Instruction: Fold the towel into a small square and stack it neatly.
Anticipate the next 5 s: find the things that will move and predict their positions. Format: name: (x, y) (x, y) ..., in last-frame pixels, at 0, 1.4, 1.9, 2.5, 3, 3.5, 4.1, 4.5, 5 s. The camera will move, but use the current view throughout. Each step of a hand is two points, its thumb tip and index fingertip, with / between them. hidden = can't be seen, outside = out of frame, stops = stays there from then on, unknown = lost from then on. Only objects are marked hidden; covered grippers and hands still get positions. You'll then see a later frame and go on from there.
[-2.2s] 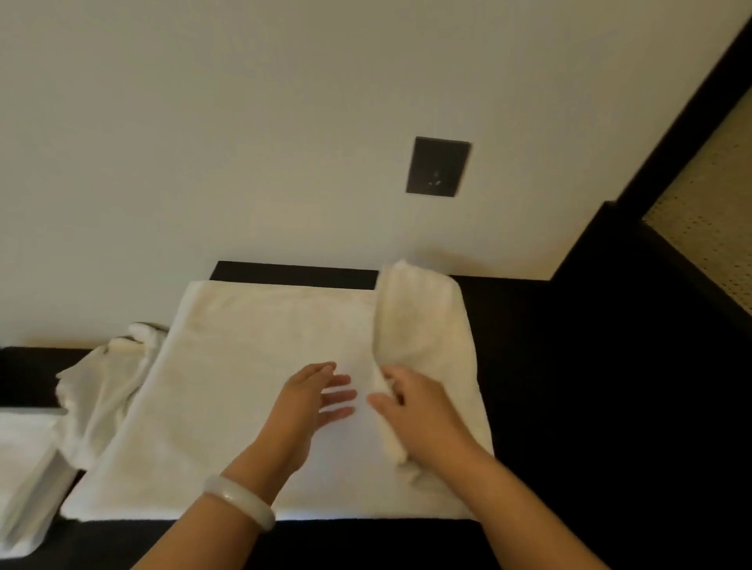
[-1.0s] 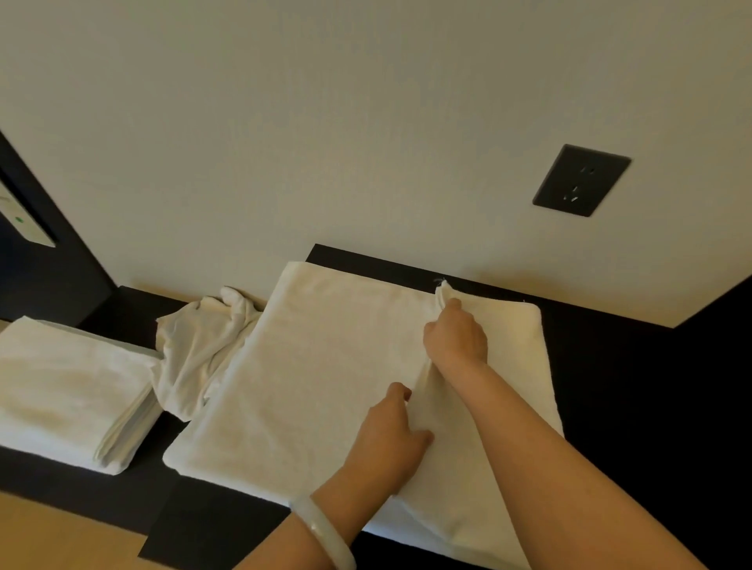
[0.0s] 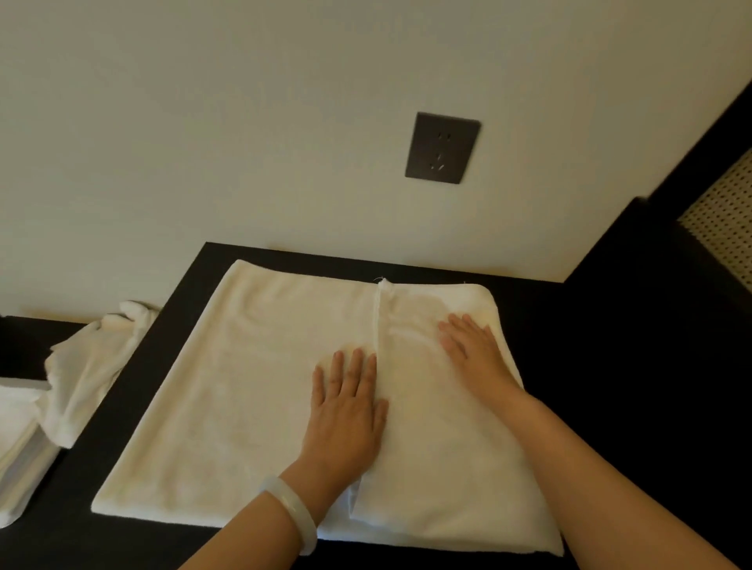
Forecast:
white towel with stitched hem: (347, 405) (345, 393) (350, 389) (351, 386) (353, 381) (347, 402) (337, 417) (332, 416) (334, 422)
left hand: (386, 398)/(370, 348) (408, 319)/(403, 286) (406, 305)/(410, 295) (405, 283)/(394, 286) (405, 327)/(399, 303) (396, 430)/(365, 409) (395, 479)/(389, 497) (409, 507)/(375, 510) (396, 510)/(366, 516)
right hand: (446, 337)/(444, 322) (467, 278)/(474, 279) (473, 284)/(486, 303) (481, 288)/(491, 295) (468, 310)/(483, 287) (473, 380)/(492, 350) (525, 526)/(544, 482) outside/(550, 545) (575, 546)/(562, 511)

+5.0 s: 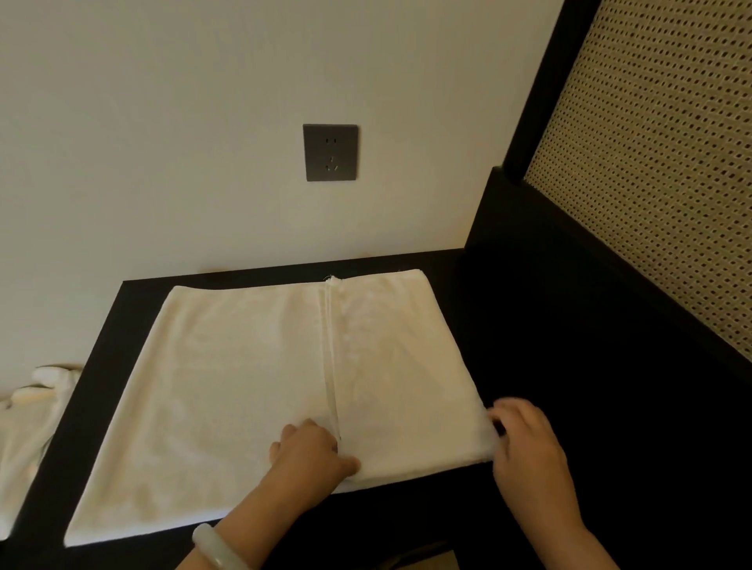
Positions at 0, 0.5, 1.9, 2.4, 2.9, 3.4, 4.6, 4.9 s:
white towel with stitched hem: (288, 394) (287, 390) (300, 386) (300, 386) (309, 388) (395, 390) (290, 421) (289, 426)
left hand: (361, 456)/(337, 468) (381, 374)/(356, 348) (359, 395)/(339, 367) (166, 407)/(119, 379) (177, 373)/(189, 355) (416, 352)/(409, 319) (189, 346)/(185, 338) (189, 362)/(184, 351)
right hand: (500, 434)/(486, 412) (417, 368)/(437, 326) (339, 311)/(345, 285) (322, 350)/(334, 315) (333, 338)/(335, 316) (470, 326)/(472, 325) (371, 334)/(371, 319) (374, 336)/(375, 324)

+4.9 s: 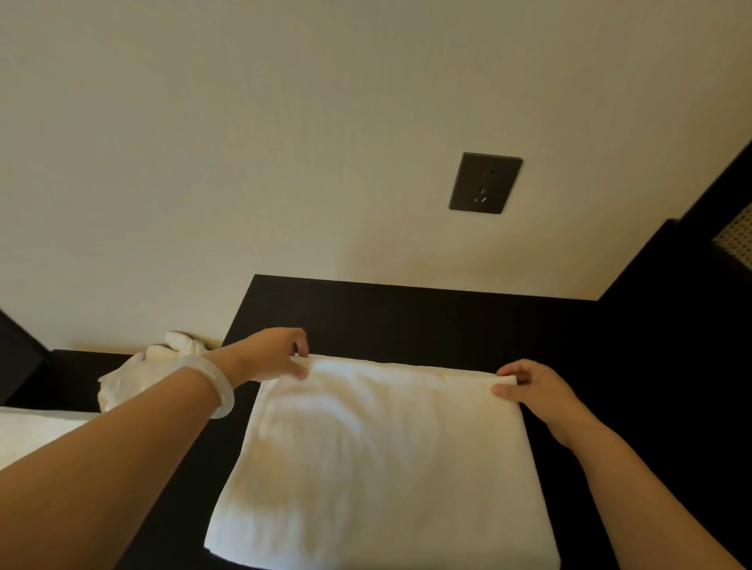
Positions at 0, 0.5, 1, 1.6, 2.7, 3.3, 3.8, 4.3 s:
left hand: (308, 372)/(305, 360) (286, 351)/(286, 349) (283, 348)/(286, 349) (331, 365)/(316, 335) (229, 466)/(261, 451) (262, 454)/(266, 462) (231, 451)/(224, 465) (251, 412)/(241, 421)
right hand: (494, 389)/(496, 376) (489, 369)/(487, 366) (489, 365)/(483, 371) (492, 377)/(516, 359) (320, 426)/(314, 389) (322, 422)/(314, 391) (291, 449)/(317, 383) (297, 443)/(316, 384)

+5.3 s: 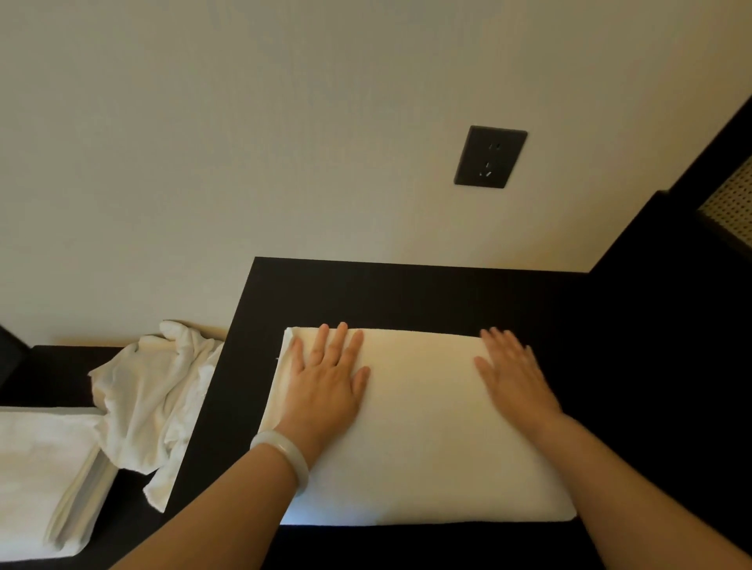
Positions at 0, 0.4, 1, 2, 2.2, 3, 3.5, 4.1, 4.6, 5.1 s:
white towel with stitched hem: (405, 423) (405, 423) (392, 429) (404, 426) (404, 426) (404, 426) (404, 426) (404, 426) (408, 424) (382, 434)
left hand: (364, 367)/(357, 326) (364, 368)/(357, 327) (425, 441)/(416, 400) (278, 444)/(271, 396) (377, 450)/(369, 400) (378, 406)/(374, 369) (409, 365)/(405, 322) (313, 367)/(292, 334) (303, 392)/(262, 393) (255, 441)/(261, 436)
right hand: (480, 356)/(487, 330) (469, 364)/(474, 334) (543, 450)/(543, 468) (536, 462)/(553, 435) (387, 431)/(396, 388) (390, 412)/(387, 360) (418, 351)/(423, 310) (501, 363)/(513, 341) (505, 400)/(523, 402) (457, 374)/(462, 361)

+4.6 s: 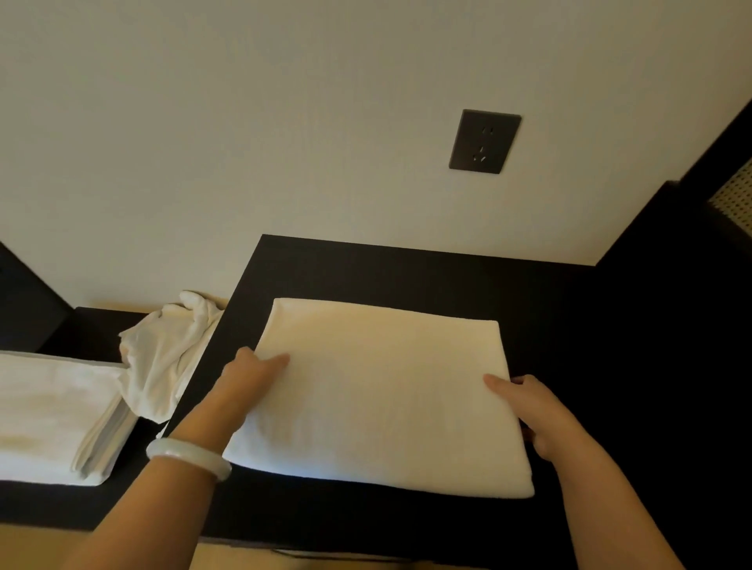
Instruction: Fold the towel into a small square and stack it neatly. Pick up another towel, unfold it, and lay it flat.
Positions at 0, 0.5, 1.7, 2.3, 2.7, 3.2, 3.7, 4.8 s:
white towel with stitched hem: (383, 394) (353, 397) outside (61, 411) (54, 410) (69, 411) (63, 394) (63, 394)
large white towel: (165, 355) (165, 355) (165, 355) (165, 355) (165, 355) (165, 355) (165, 355) (137, 299)
left hand: (287, 355)/(253, 355) (237, 392)/(244, 389) outside outside outside outside (35, 374)/(48, 343) (99, 237)/(114, 234)
right hand: (481, 380)/(502, 385) (431, 350)/(442, 340) (46, 426)/(50, 411) (90, 405)/(117, 410) (84, 406)/(105, 406) (79, 405)/(113, 405) (132, 388)/(172, 367) (147, 278)/(155, 289)

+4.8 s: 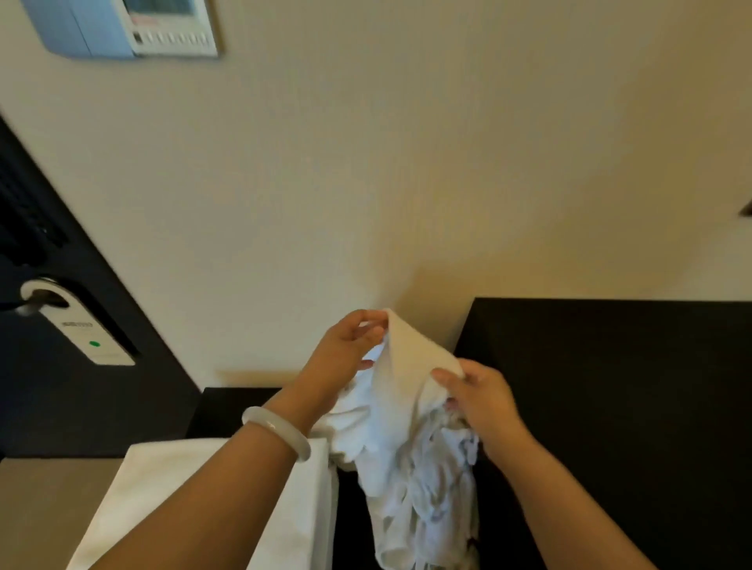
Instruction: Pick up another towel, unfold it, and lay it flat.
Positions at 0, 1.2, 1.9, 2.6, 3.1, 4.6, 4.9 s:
large white towel: (394, 394) (634, 378) outside (655, 385) (674, 383) (679, 389) (663, 382)
left hand: (379, 329)/(386, 322) (648, 377)/(636, 388) outside (676, 454)/(669, 451) (666, 403)/(643, 397) (724, 452)/(698, 434) (656, 387)/(646, 395)
right hand: (431, 372)/(434, 384) outside/(751, 388) outside outside outside outside outside

